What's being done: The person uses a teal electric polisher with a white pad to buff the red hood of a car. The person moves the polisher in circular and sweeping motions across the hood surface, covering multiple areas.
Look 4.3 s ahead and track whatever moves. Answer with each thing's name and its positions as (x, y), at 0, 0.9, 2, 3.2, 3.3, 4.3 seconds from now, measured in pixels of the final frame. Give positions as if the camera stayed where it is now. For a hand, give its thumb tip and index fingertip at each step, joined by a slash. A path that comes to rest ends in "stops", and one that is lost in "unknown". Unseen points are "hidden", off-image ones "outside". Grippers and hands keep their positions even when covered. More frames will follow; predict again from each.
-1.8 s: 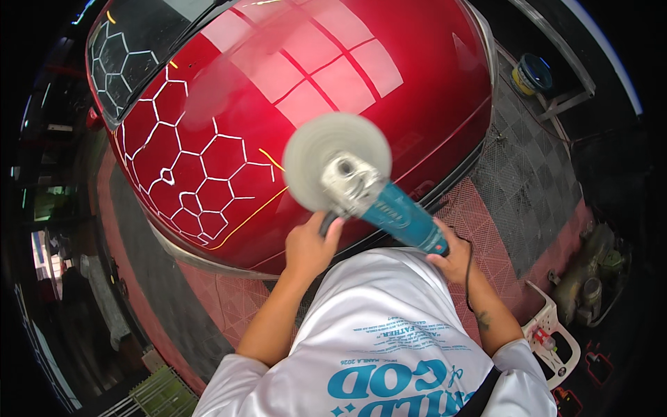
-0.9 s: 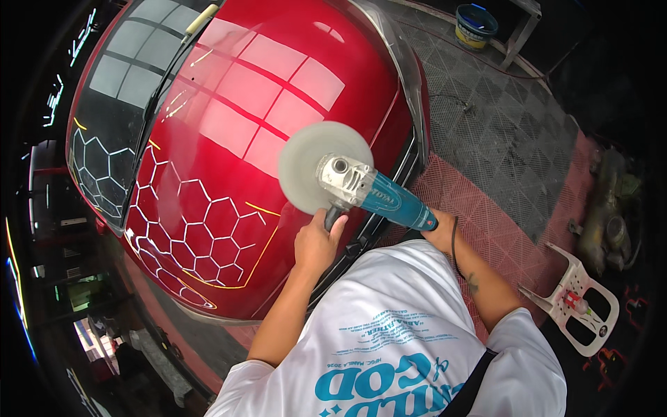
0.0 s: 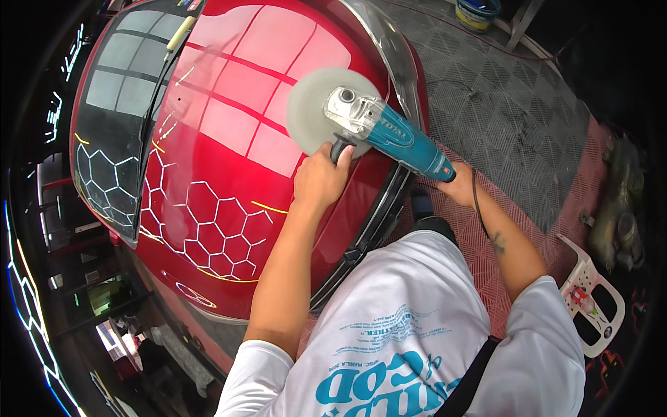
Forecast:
teal electric polisher with white pad: (373, 123) (310, 237) (360, 82) (297, 204) (291, 216) (296, 119)
left hand: (350, 149)/(331, 154) (293, 266)/(289, 267) (333, 99)/(318, 118) (286, 235)/(285, 237) (282, 243)/(283, 242) (277, 146)/(269, 157)
right hand: (438, 184)/(440, 178) (386, 262)/(391, 255) (434, 148)/(436, 143) (393, 220)/(397, 210) (386, 227)/(387, 209) (387, 167)/(390, 131)

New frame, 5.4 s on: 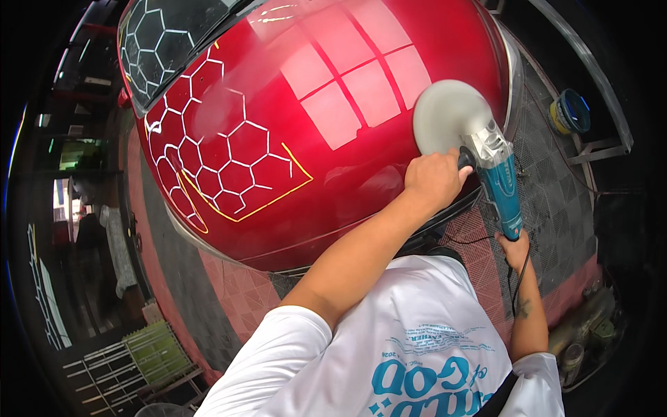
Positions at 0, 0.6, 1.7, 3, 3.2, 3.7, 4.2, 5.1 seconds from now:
teal electric polisher with white pad: (490, 162) (319, 225) (351, 57) (337, 65) (372, 59) (250, 70) (183, 133) (372, 71)
left hand: (469, 171)/(449, 161) (302, 250)/(293, 243) (359, 83)/(368, 100) (334, 85)/(354, 78) (391, 75)/(398, 72) (254, 77)/(273, 71) (183, 142)/(208, 123) (390, 88)/(400, 82)
right hand: (498, 236)/(502, 236) (392, 266)/(398, 241) (383, 144)/(392, 135) (370, 166)/(385, 142) (412, 160)/(418, 152) (301, 136)/(316, 116) (228, 176)/(244, 140) (416, 162)/(422, 162)

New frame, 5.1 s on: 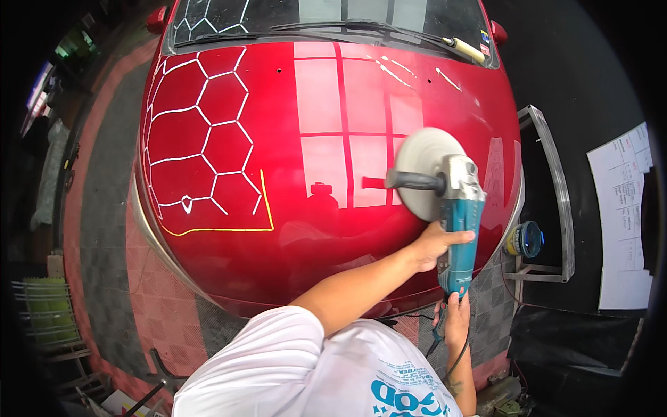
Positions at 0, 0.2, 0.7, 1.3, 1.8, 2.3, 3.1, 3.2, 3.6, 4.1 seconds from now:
teal electric polisher with white pad: (456, 203) (398, 200) (278, 200) (430, 168) (341, 177) (307, 180) (375, 158) (370, 156) (337, 165) (391, 203)
left hand: (472, 235)/(471, 225) (412, 236)/(422, 220) (285, 232)/(311, 194) (452, 196)/(449, 195) (360, 204)/(364, 192) (313, 209)/(338, 182) (392, 182)/(395, 178) (387, 182)/(392, 176) (349, 195)/(364, 174) (409, 240)/(415, 215)
right hand: (455, 290)/(448, 285) (417, 295)/(428, 270) (337, 290)/(359, 242) (448, 267)/(443, 252) (379, 281)/(392, 245) (359, 280)/(376, 236) (402, 260)/(408, 230) (399, 261)/(406, 228) (388, 269)/(397, 227) (416, 297)/(431, 266)

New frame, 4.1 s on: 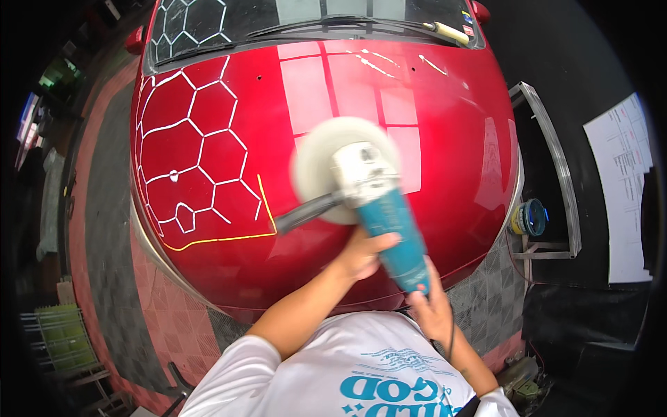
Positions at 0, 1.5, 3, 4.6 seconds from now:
teal electric polisher with white pad: (375, 201) (423, 192) (379, 170) (310, 191)
left hand: (394, 238)/(402, 210) (442, 228)/(444, 214) (382, 196)/(396, 190) (315, 212)/(345, 200)
right hand: (411, 293)/(425, 260) (438, 289)/(442, 270) (499, 372)/(511, 360) unknown

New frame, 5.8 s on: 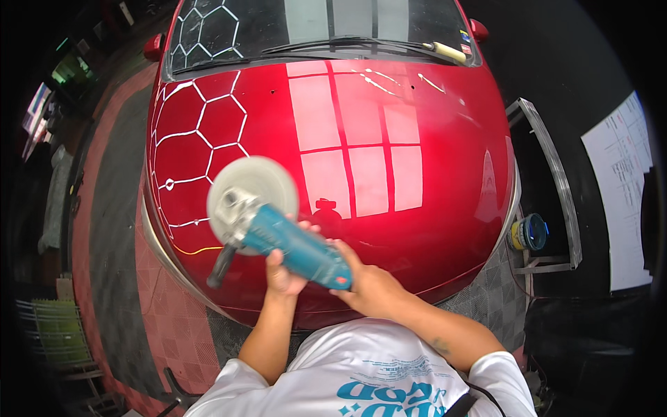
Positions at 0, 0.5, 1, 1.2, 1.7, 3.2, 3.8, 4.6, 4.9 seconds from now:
teal electric polisher with white pad: (265, 226) (384, 212) (435, 221) (363, 233) (268, 270) (343, 271) (505, 221) (448, 187) (463, 180)
left hand: (278, 252)/(294, 214) (398, 244)/(405, 230) (384, 224)/(372, 201) (313, 257)/(294, 245) (246, 302)/(229, 297) (302, 294)/(292, 277) (493, 222)/(484, 209) (458, 203)/(459, 194) (476, 192)/(476, 189)
right hand: (337, 293)/(344, 241) (400, 301)/(420, 262) (434, 309)/(446, 284) (395, 317)/(411, 272) (349, 325)/(349, 277) (387, 335)/(400, 296) (497, 289)/(500, 275) (477, 259)/(478, 227) (495, 241)/(482, 227)

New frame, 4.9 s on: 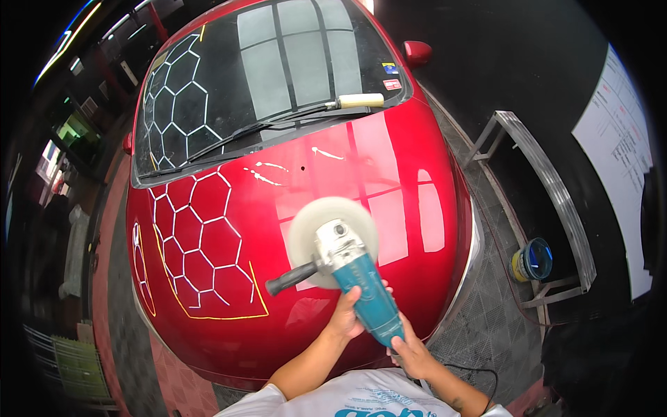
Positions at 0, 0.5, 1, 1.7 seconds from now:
teal electric polisher with white pad: (351, 269) (391, 161) (276, 189) (416, 181)
left hand: (355, 286)/(378, 274) (399, 165)/(412, 179) (267, 199)/(302, 193) (428, 190)/(436, 198)
right hand: (393, 336)/(397, 311) (422, 226)/(411, 234) (310, 247)/(326, 229) (441, 247)/(431, 252)

